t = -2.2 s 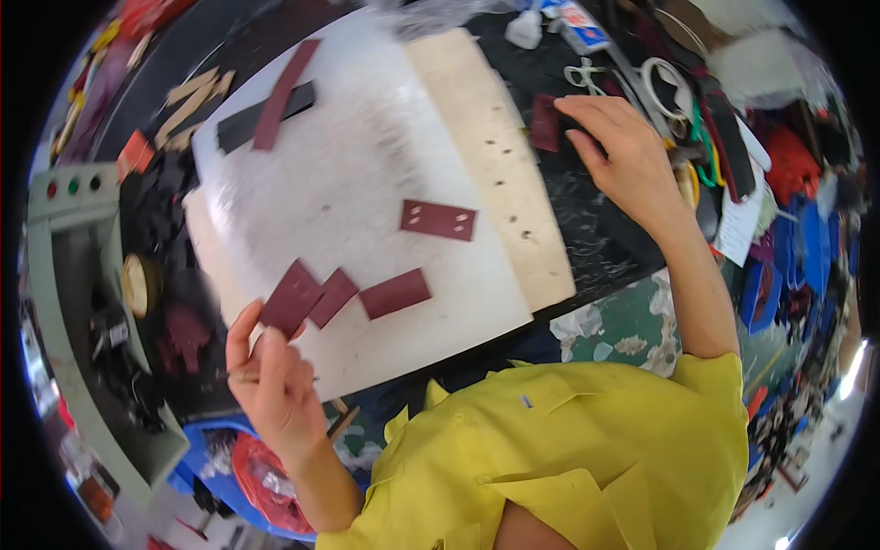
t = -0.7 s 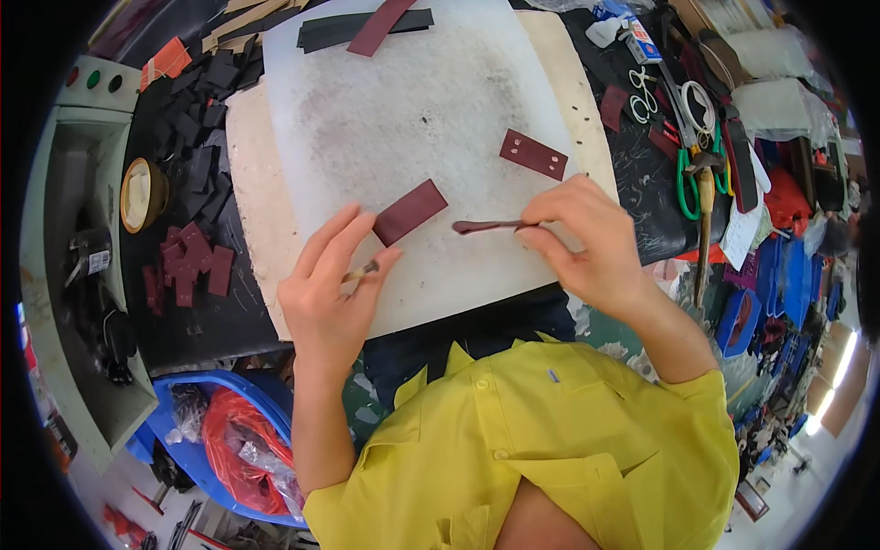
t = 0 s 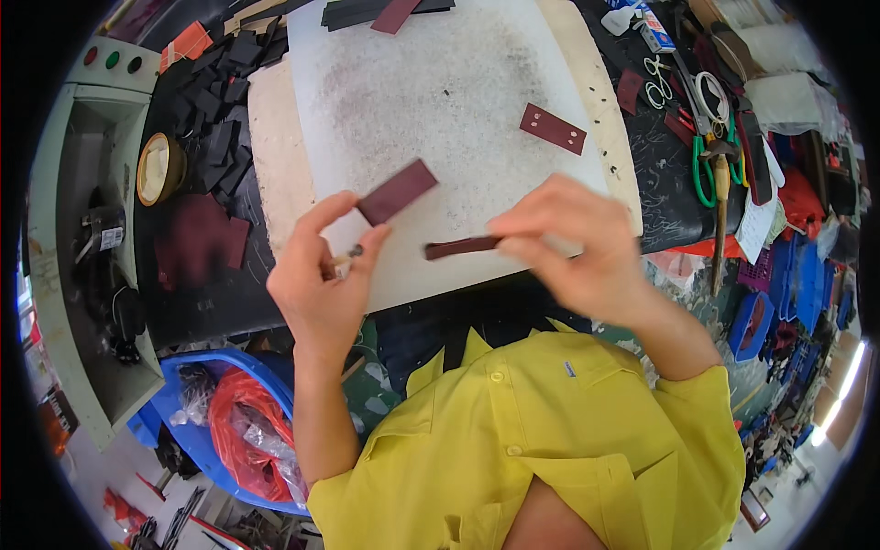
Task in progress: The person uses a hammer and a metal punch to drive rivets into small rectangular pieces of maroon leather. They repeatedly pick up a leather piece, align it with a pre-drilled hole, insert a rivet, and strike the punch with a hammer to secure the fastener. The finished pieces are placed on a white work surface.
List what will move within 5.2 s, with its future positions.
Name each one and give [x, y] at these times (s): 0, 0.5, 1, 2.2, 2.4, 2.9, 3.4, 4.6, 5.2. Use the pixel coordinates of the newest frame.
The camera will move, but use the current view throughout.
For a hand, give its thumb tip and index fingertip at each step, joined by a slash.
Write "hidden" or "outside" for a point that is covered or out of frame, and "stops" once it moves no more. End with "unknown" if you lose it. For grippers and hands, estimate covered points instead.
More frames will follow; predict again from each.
slim metal punch with tan wrap: [344, 257] [426, 282] [444, 290] [439, 290] [438, 289] [445, 292] [436, 293] [397, 242] [454, 209]
maroon leather rectangle with four holes: [553, 129] [553, 129] [553, 129] [492, 231] [493, 230] [486, 230] [493, 229] [489, 230] [500, 231]
maroon leather rectangle: [463, 246] [490, 231] [487, 228] hidden hidden hidden hidden hidden hidden
left hand: [370, 229]/[341, 199] [466, 258]/[439, 208] [449, 259]/[464, 243] [458, 256]/[461, 243] [461, 254]/[463, 236] [461, 260]/[467, 242] [455, 256]/[464, 242] [420, 228]/[417, 210] [488, 214]/[481, 218]
right hand: [507, 246]/[494, 235] [512, 218]/[512, 213] [530, 221]/[527, 175] [511, 221]/[511, 215] [509, 218]/[515, 217] [505, 222]/[512, 215] [527, 240]/[535, 217] [533, 237]/[528, 231] [523, 240]/[533, 227]

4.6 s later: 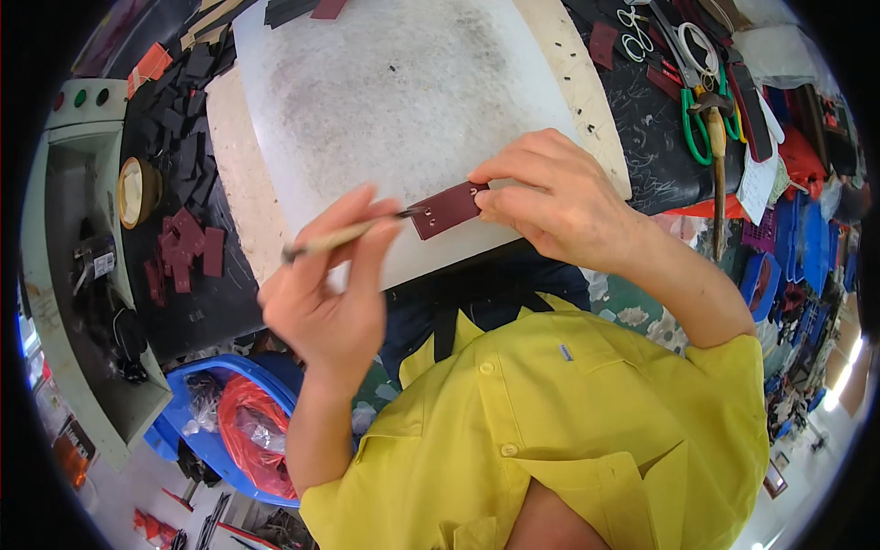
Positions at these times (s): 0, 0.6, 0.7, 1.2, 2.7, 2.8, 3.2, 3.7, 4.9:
hammer with wooden handle: [718, 144] [718, 144] [718, 144] [723, 129] [584, 198] [584, 200] [587, 199] [830, 116] [568, 203]
slim metal punch with tan wrap: [351, 234] [411, 190] [416, 195] [409, 201] [415, 189] [404, 184] [418, 176] [469, 162] [358, 226]
left hand: [373, 216]/[368, 197] [448, 191]/[442, 197] [452, 196]/[441, 201] [447, 196]/[440, 196] [456, 191]/[448, 192] [444, 183]/[440, 183] [448, 177]/[439, 178] [478, 176]/[460, 190] [393, 213]/[383, 213]
right hand: [505, 211]/[496, 205] [493, 215]/[501, 200] [490, 216]/[497, 200] [715, 138]/[726, 137] [587, 221]/[613, 199] [588, 221]/[614, 200] [594, 219]/[619, 199] [725, 165]/[740, 140] [594, 218]/[609, 198]

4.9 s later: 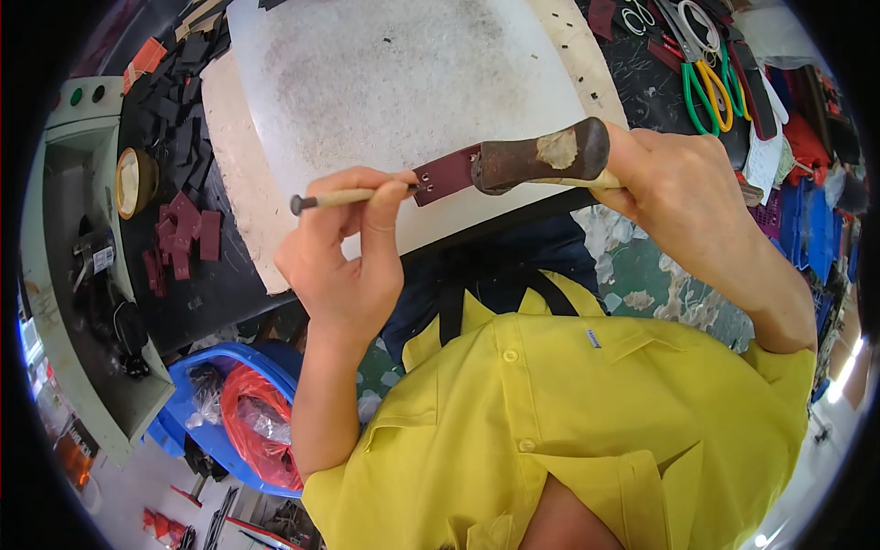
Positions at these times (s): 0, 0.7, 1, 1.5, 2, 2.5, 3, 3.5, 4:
hammer with wooden handle: [571, 168] [562, 165] outside [533, 141] [529, 156] [536, 153] [577, 4] [675, 92] [675, 92]
slim metal punch with tan wrap: [352, 195] [385, 185] [420, 175] [435, 175] [360, 170] [388, 165] [421, 152] [372, 166] [423, 179]
left hand: [388, 181]/[378, 182] [415, 180]/[402, 191] [426, 177]/[413, 191] [433, 180]/[421, 192] [389, 165]/[381, 174] [412, 167]/[398, 175] [430, 160]/[412, 169] [394, 170]/[387, 167] [433, 191]/[407, 152]
right hand: [598, 184]/[613, 160] [598, 181]/[613, 159] [632, 103]/[654, 81] [568, 162]/[595, 142] [568, 178]/[585, 153] [570, 168]/[589, 146] [623, 42]/[635, 16] [532, 124]/[535, 97] [482, 173]/[468, 168]

